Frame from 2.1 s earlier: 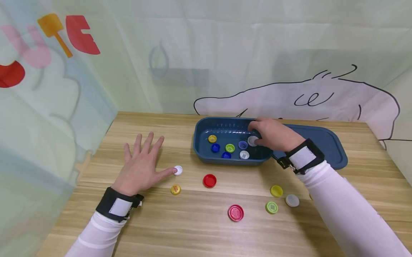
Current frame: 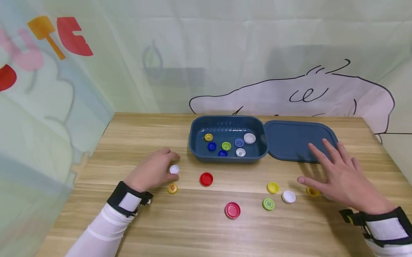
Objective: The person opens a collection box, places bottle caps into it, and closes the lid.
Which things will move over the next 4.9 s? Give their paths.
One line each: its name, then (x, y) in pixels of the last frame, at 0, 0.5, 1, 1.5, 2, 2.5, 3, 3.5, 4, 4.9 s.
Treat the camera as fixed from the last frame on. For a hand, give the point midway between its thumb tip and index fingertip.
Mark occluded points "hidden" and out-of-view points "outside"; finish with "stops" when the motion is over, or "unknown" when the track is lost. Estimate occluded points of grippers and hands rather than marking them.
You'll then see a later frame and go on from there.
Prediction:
small white bottle cap: (174, 169) (172, 160) (197, 140) (203, 153) stops
white bottle cap with green logo: (330, 193) (330, 193) (330, 193) (330, 193) (330, 193) (330, 193) (330, 193) (329, 194) (317, 167) (234, 130)
left hand: (183, 167) (181, 162) (205, 142) (208, 142) (194, 138) (179, 142) (173, 150) unknown
right hand: (309, 161) (308, 163) (309, 163) (309, 162) (310, 164) (318, 176) (323, 192) (324, 196) (313, 171) (236, 132)

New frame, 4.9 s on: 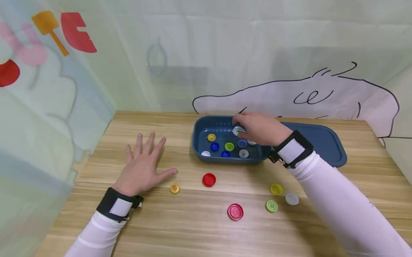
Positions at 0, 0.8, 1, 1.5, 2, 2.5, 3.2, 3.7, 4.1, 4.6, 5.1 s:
white bottle cap with green logo: (238, 131) (225, 134) stops
orange-yellow bottle cap: (316, 194) (316, 194) (316, 194) (316, 194) (316, 190) (297, 150) (257, 152) (253, 156) stops
right hand: (240, 133) (284, 145) (300, 159) (313, 191) (314, 192) (295, 156) (260, 147) (274, 155) (288, 181) (292, 197) (292, 200)

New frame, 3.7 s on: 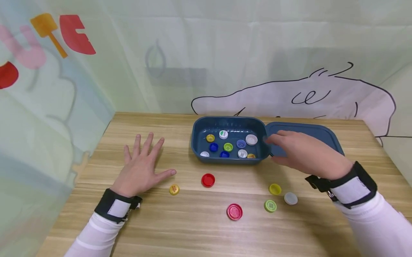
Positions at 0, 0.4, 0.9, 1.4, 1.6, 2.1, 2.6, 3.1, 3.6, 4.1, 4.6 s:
white bottle cap: (291, 198) (291, 198) (291, 198) (291, 197) (291, 196) (291, 170) (265, 142) (258, 141) (254, 148) stops
right hand: (273, 155) (287, 180) (290, 196) (291, 199) (291, 199) (290, 176) (266, 147) (261, 144) (265, 146) (275, 175) (275, 191)

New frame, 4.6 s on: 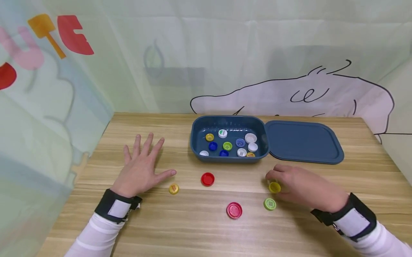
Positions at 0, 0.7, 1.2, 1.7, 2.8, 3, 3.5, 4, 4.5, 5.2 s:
yellow bottle cap: (274, 187) (275, 183) (266, 148) (248, 128) (238, 135) stops
yellow bottle cap with red print: (174, 188) (174, 188) (174, 188) (174, 188) (174, 188) (174, 188) (174, 188) (174, 188) (174, 189) (174, 172)
right hand: (274, 189) (274, 187) (266, 154) (248, 134) (255, 131) (267, 138) (294, 155) (297, 162) unknown

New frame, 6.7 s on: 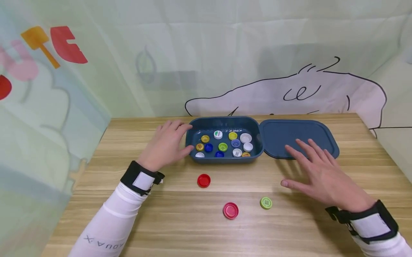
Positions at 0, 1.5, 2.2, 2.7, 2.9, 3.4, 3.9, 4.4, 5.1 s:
light green bottle cap: (266, 203) (261, 189) (234, 135) (224, 138) stops
large pinkish-red bottle cap: (230, 210) (230, 210) (230, 210) (230, 210) (230, 210) (230, 210) (230, 210) (231, 211) (217, 148)
right hand: (289, 165) (262, 194) (235, 141) (228, 134) (229, 134) (230, 154) (230, 205) (230, 212) (218, 154)

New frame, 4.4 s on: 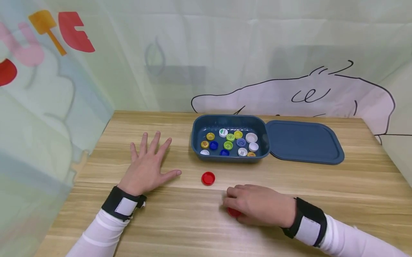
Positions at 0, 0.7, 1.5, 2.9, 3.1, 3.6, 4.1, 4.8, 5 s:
large pinkish-red bottle cap: (234, 210) (224, 147) (221, 139) stops
red bottle cap: (208, 178) (208, 178) (208, 178) (207, 181) (207, 181) (221, 152) (238, 139) (239, 143) (239, 143)
right hand: (234, 212) (225, 153) (220, 136) (208, 183) (208, 183) (221, 158) (238, 144) (254, 134) (272, 129)

